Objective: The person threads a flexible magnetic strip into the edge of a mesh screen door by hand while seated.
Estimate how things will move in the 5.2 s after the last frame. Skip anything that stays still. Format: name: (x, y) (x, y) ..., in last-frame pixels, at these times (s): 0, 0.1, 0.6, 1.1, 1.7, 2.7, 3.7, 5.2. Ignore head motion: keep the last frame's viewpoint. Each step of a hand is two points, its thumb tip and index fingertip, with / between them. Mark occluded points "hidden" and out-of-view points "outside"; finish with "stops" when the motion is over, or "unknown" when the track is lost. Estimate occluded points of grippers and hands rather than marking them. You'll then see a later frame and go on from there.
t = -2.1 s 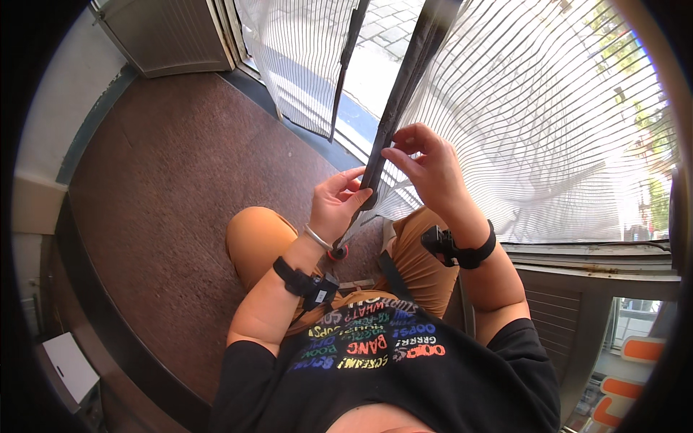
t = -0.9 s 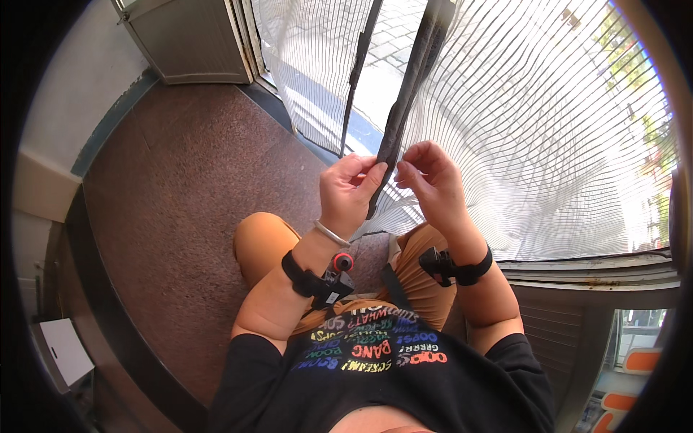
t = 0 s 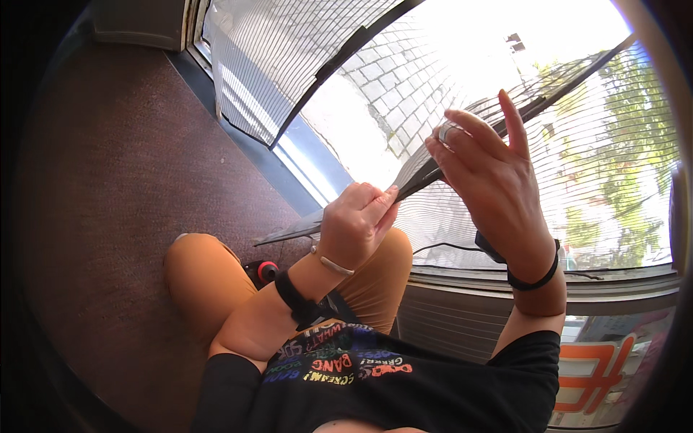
striped mesh screen door panel with black edge strip: (541, 162) (543, 163) (538, 159) (532, 159) (555, 160) (477, 145) (391, 124) (398, 146)
left hand: (392, 204)/(397, 189) (395, 202)/(400, 186) (415, 206)/(424, 184) (403, 215)/(418, 192) (402, 198)/(407, 179) (358, 163)/(361, 149) (315, 196)/(313, 185) (330, 216)/(324, 203)
right hand: (450, 173)/(437, 149) (453, 177)/(443, 161) (453, 185)/(452, 184) (456, 201)/(448, 189) (443, 188)/(436, 170) (324, 269)/(322, 264) (298, 239)/(298, 236) (299, 238)/(300, 238)

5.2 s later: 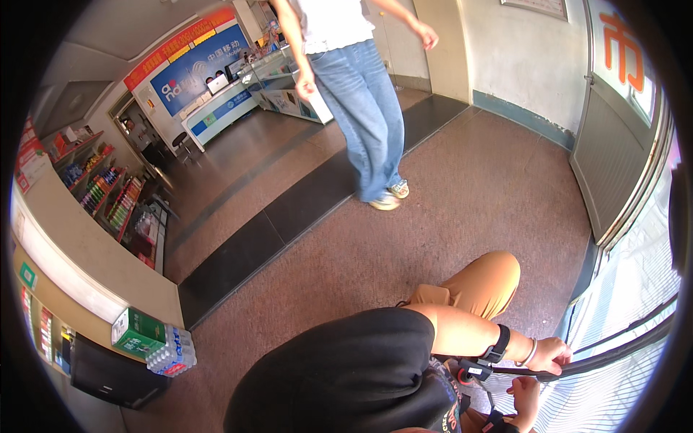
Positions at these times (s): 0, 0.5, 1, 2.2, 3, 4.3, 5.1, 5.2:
striped mesh screen door panel with black edge strip: (612, 384) (601, 412) (593, 420) (583, 428) outside (576, 423) stops
left hand: (556, 376)/(564, 369) (549, 384)/(554, 383) (552, 373)/(556, 374) (551, 366)/(556, 368) (550, 381)/(553, 380) (557, 360)/(561, 360) (563, 350)/(563, 354) (562, 350)/(562, 355)
right hand: (517, 381)/(514, 385) (514, 387)/(512, 389) (515, 388)/(515, 388) (545, 372)/(549, 377) (551, 384)/(556, 386) (551, 368)/(553, 372) (556, 370)/(558, 374) (555, 371)/(557, 374)

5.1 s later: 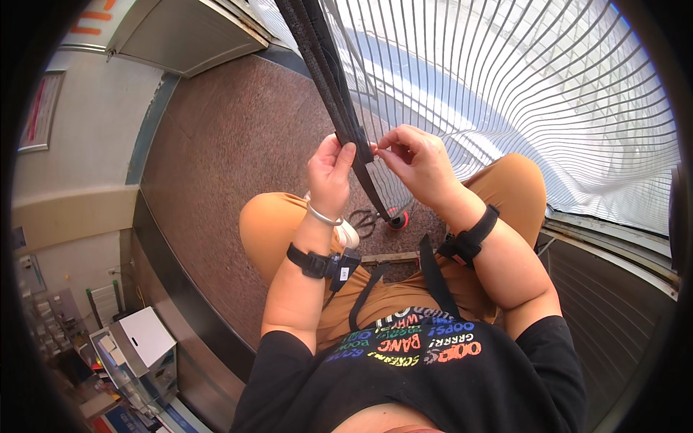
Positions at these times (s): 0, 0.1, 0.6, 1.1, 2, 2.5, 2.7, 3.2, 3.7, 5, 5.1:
striped mesh screen door panel with black edge strip: (476, 92) (474, 91) (469, 88) (487, 75) (494, 69) (496, 76) (496, 81) (482, 79) (486, 72) (494, 71) (496, 74)
left hand: (351, 143)/(359, 138) (351, 144)/(360, 139) (352, 143)/(353, 125) (363, 149)/(360, 117) (362, 144)/(371, 126) (361, 143)/(371, 129) (359, 143)/(371, 131) (357, 141)/(366, 128) (349, 140)/(356, 129) (358, 142)/(362, 130) (362, 145)/(366, 132)
right hand: (381, 151)/(388, 147) (382, 152)/(388, 148) (381, 153)/(385, 148) (381, 151)/(387, 145) (385, 147)/(390, 144) (383, 151)/(390, 148) (381, 153)/(392, 152) (378, 163)/(397, 165) (374, 175)/(393, 173) (379, 177)/(396, 176) (381, 178)/(397, 177)

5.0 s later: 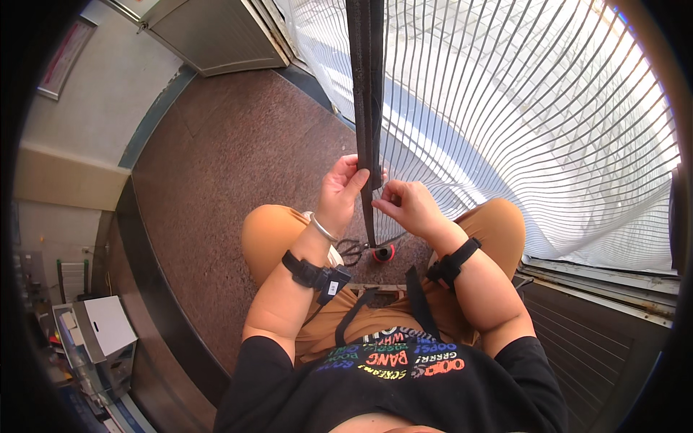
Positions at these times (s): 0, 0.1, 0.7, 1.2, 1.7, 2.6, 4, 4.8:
striped mesh screen door panel with black edge strip: (493, 124) (494, 127) (496, 125) (459, 161) (447, 139) (521, 106) (564, 69) (568, 61)
left hand: (366, 170)/(370, 160) (369, 173)/(373, 163) (370, 151)/(376, 145) (385, 153)/(387, 135) (378, 136)/(376, 120) (429, 183)/(426, 163) (452, 196)/(461, 150) (451, 197)/(460, 149)
right hand: (377, 206)/(392, 207) (378, 207)/(393, 208) (378, 210)/(390, 210) (411, 248)/(412, 241) (395, 233)/(396, 231) (433, 157)/(440, 165) (494, 99)/(516, 159) (517, 49)/(550, 130)

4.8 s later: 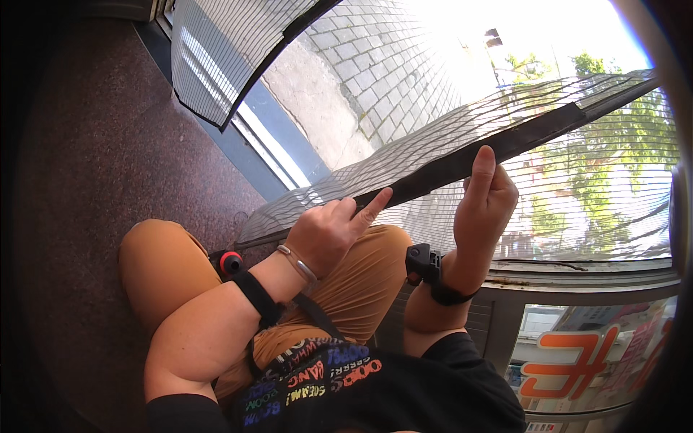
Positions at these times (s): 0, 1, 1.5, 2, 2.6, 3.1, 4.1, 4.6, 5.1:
striped mesh screen door panel with black edge strip: (509, 168) (563, 174) (583, 182) (522, 173) (500, 169) (445, 175) (401, 159) (407, 146) (407, 150)
left hand: (354, 219)/(389, 187) (341, 221)/(380, 188) (339, 218)/(378, 187) (350, 224)/(373, 187) (340, 222)/(335, 192) (323, 202)/(320, 192) (277, 166)/(281, 166) (270, 168)/(276, 168) (272, 170)/(278, 168)
right hand: (486, 149)/(474, 196) (548, 112)/(523, 151) (562, 99)/(546, 133) (568, 117)/(544, 125) (568, 127)/(556, 116) (549, 138)/(515, 129) (265, 258)/(268, 255) (255, 257)/(258, 253) (257, 255)/(258, 255)

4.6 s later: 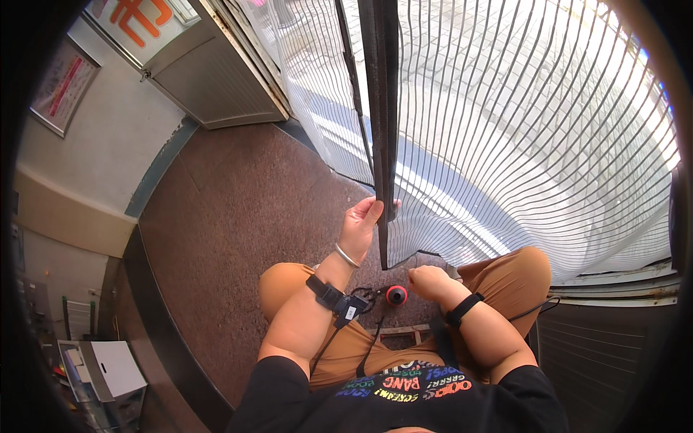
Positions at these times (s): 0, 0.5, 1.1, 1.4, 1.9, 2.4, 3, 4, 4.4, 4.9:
striped mesh screen door panel with black edge strip: (504, 141) (505, 145) (504, 149) (500, 151) (503, 158) (492, 159) (496, 159) (480, 210) (462, 212) (447, 214)
left hand: (380, 201)/(393, 201) (382, 202)/(394, 201) (383, 202)/(393, 201) (383, 202)/(393, 201) (386, 204)/(393, 201) (387, 198)/(389, 197) (386, 198)/(389, 194) (394, 205)/(400, 197) (385, 210)/(392, 203) (390, 221)/(393, 214)
right hand: (411, 286)/(416, 283) (413, 284)/(416, 285) (411, 286)/(416, 285) (411, 287)/(415, 285) (411, 287)/(414, 287) (412, 287)/(414, 287) (411, 289)/(414, 288) (422, 275)/(427, 272) (399, 275)/(402, 272) (410, 293)/(408, 289)

